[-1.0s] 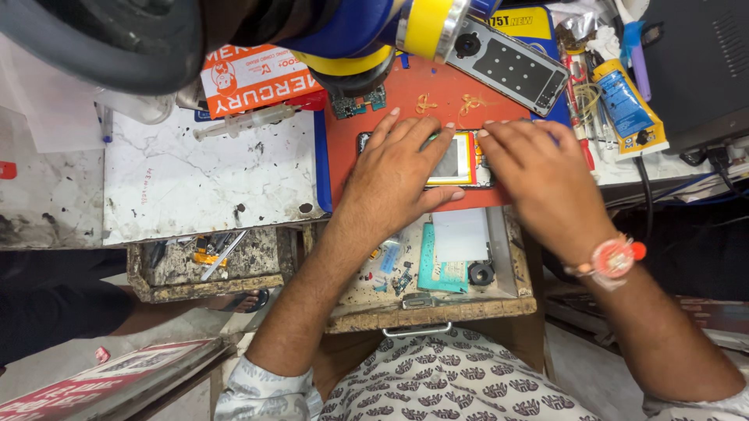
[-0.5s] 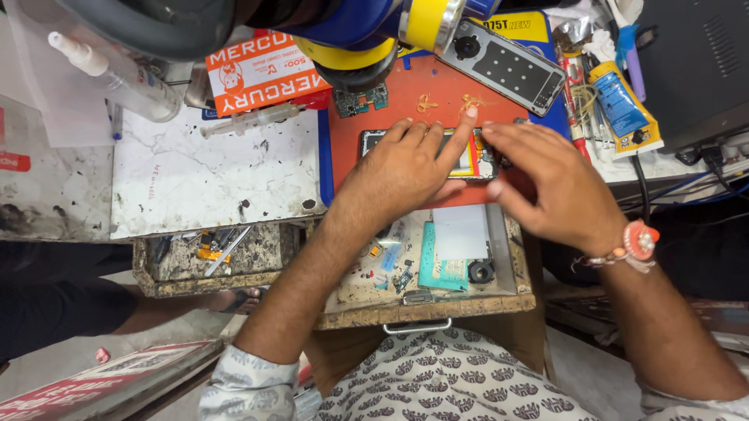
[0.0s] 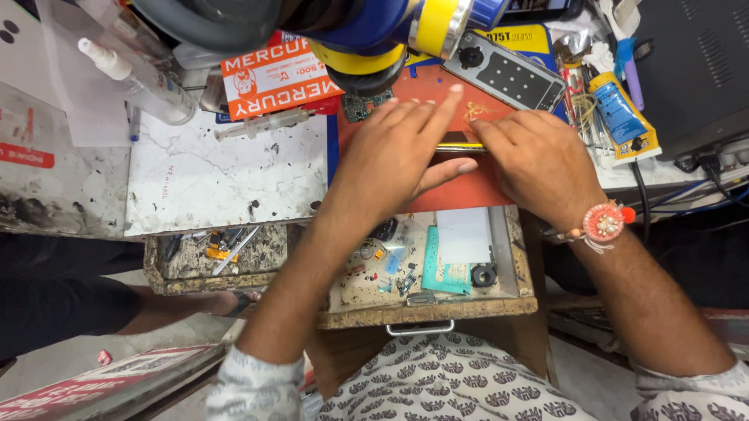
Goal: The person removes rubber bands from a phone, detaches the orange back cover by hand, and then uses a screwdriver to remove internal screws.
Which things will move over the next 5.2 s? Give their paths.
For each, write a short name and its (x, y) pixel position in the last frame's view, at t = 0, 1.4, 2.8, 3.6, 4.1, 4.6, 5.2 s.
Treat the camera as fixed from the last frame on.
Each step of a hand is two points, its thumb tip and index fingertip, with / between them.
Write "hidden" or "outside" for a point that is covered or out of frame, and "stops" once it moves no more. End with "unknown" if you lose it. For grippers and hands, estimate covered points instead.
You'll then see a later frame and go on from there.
opened smartphone with exposed battery: (445, 144) (443, 211) (470, 135) (492, 152) (427, 249) (427, 256) (426, 256)
orange-red work mat: (459, 119) (459, 119) (414, 153) (432, 143) (439, 136) stops
left hand: (469, 168)/(455, 88) (455, 219)/(366, 148) (397, 223)/(414, 201) (424, 217)/(432, 184) (436, 299)/(377, 175) (428, 302)/(384, 180) (426, 309)/(380, 182)
right hand: (495, 152)/(477, 125) (491, 246)/(486, 218) (489, 195)/(483, 165) (506, 211)/(501, 183) (492, 272)/(483, 242) (479, 304)/(512, 251) (501, 309)/(535, 245)

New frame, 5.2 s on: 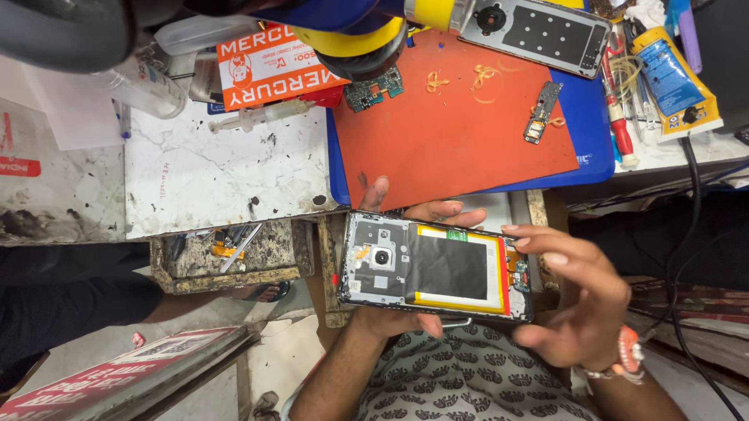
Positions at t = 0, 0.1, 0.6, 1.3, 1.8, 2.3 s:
opened smartphone with exposed battery: (435, 267) (431, 266) (423, 275) (417, 271) (421, 276) (416, 267)
left hand: (435, 333)/(383, 179) (432, 329)/(380, 178) (410, 328)/(382, 181) (402, 306)/(408, 185) (401, 309)/(413, 194) (401, 302)/(407, 191)
right hand: (523, 325)/(565, 254) (547, 301)/(572, 241) (514, 315)/(544, 281) (528, 307)/(552, 302) (519, 300)/(568, 323) (512, 295)/(548, 302)

